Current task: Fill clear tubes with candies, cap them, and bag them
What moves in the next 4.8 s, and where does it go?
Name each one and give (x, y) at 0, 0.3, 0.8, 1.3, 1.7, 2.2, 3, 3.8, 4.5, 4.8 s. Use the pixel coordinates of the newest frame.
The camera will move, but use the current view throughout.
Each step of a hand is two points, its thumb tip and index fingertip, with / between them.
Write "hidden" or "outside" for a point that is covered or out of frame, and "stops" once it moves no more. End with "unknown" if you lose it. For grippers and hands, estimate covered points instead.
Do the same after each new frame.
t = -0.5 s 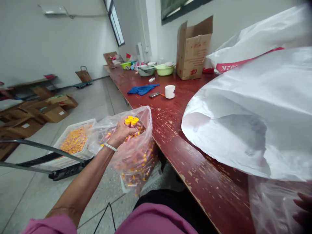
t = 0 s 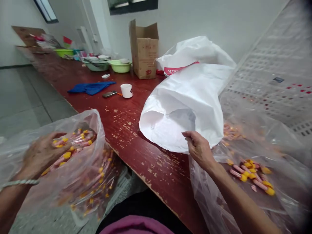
bunch of clear tubes: hidden hidden hidden hidden hidden hidden (176, 125) (191, 164) (215, 190) (219, 197)
right hand: (186, 136)/(181, 134) (190, 120)/(186, 115) (189, 116)/(191, 113) (187, 124)/(187, 116) (188, 117)/(188, 111) (176, 113)/(179, 110) (170, 128)/(180, 112) (270, 190)/(267, 182) (262, 201)/(249, 179) (238, 165)/(240, 152)

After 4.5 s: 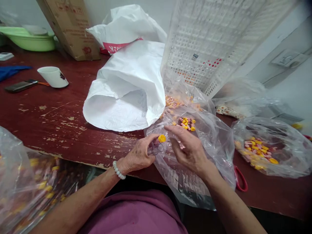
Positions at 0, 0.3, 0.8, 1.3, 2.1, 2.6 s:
bunch of clear tubes: (157, 145) (161, 149) (147, 138) (157, 142) (149, 137) (161, 146)
left hand: (154, 153)/(163, 137) (159, 158)/(167, 147) (153, 149)/(155, 136) (156, 152)/(163, 135) (153, 150)/(157, 134) (154, 155)/(166, 142)
right hand: (175, 138)/(166, 127) (166, 121)/(167, 112) (176, 130)/(174, 127) (175, 125)/(173, 114) (172, 127)/(171, 122) (170, 120)/(168, 110)

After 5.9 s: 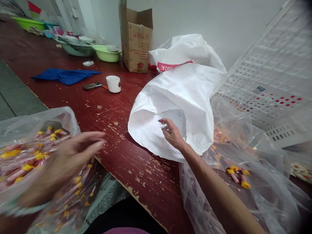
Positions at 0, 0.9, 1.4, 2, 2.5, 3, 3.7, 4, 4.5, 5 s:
bunch of clear tubes: hidden (151, 141) (154, 140) (148, 137) (150, 138) (147, 133) (146, 148) (161, 170) (175, 181) (191, 193)
left hand: (117, 140)/(116, 132) (156, 143)/(158, 138) (165, 146)/(162, 136) (157, 143)/(153, 137) (155, 144)/(153, 138) (154, 139)/(150, 133) (155, 158)/(149, 149) (174, 191)/(170, 170) (188, 201)/(186, 177) (202, 218)/(204, 193)
right hand: (165, 130)/(158, 123) (171, 132)/(171, 130) (159, 136)/(162, 130) (192, 132)/(190, 127) (178, 117)/(186, 113) (172, 128)/(167, 120) (165, 153)/(162, 144) (170, 178)/(167, 165) (237, 176)/(233, 169) (233, 193)/(229, 187)

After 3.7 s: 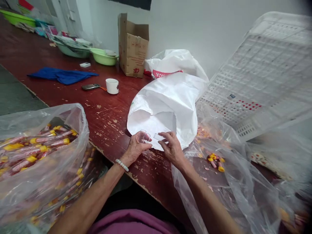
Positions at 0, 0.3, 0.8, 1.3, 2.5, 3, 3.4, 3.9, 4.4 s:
bunch of clear tubes: (145, 138) (158, 153) (168, 161) (179, 169) (183, 168) (184, 175) (166, 159) (175, 165) (183, 172)
pink candy with yellow cap: hidden hidden hidden (200, 163) (189, 166) hidden hidden hidden hidden
left hand: (153, 145)/(148, 139) (167, 165)/(165, 153) (177, 173)/(176, 159) (187, 183)/(188, 168) (187, 183)/(190, 170) (184, 187)/(187, 174) (168, 171)/(171, 161) (175, 176)/(180, 164) (182, 185)/(187, 177)
right hand: (160, 142)/(158, 135) (164, 159)/(162, 149) (215, 161)/(212, 157) (206, 163)/(205, 162) (207, 175)/(204, 169) (188, 192)/(188, 179) (202, 148)/(202, 148) (206, 162)/(203, 161) (202, 172)/(197, 165)

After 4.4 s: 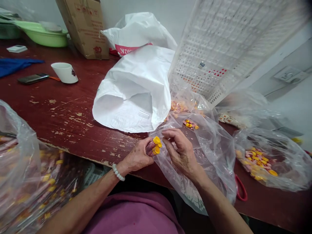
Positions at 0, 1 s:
bunch of clear tubes: (154, 146) (147, 139)
left hand: (153, 157)/(157, 149) (149, 149)/(151, 141)
right hand: (167, 141)/(162, 135) (177, 128)/(178, 128)

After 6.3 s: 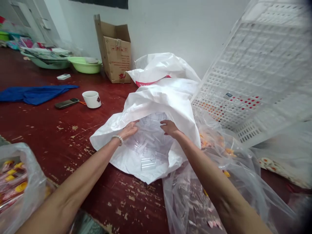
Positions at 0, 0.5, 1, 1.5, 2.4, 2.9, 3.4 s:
bunch of clear tubes: hidden hidden hidden hidden (128, 160) (143, 163) (142, 173)

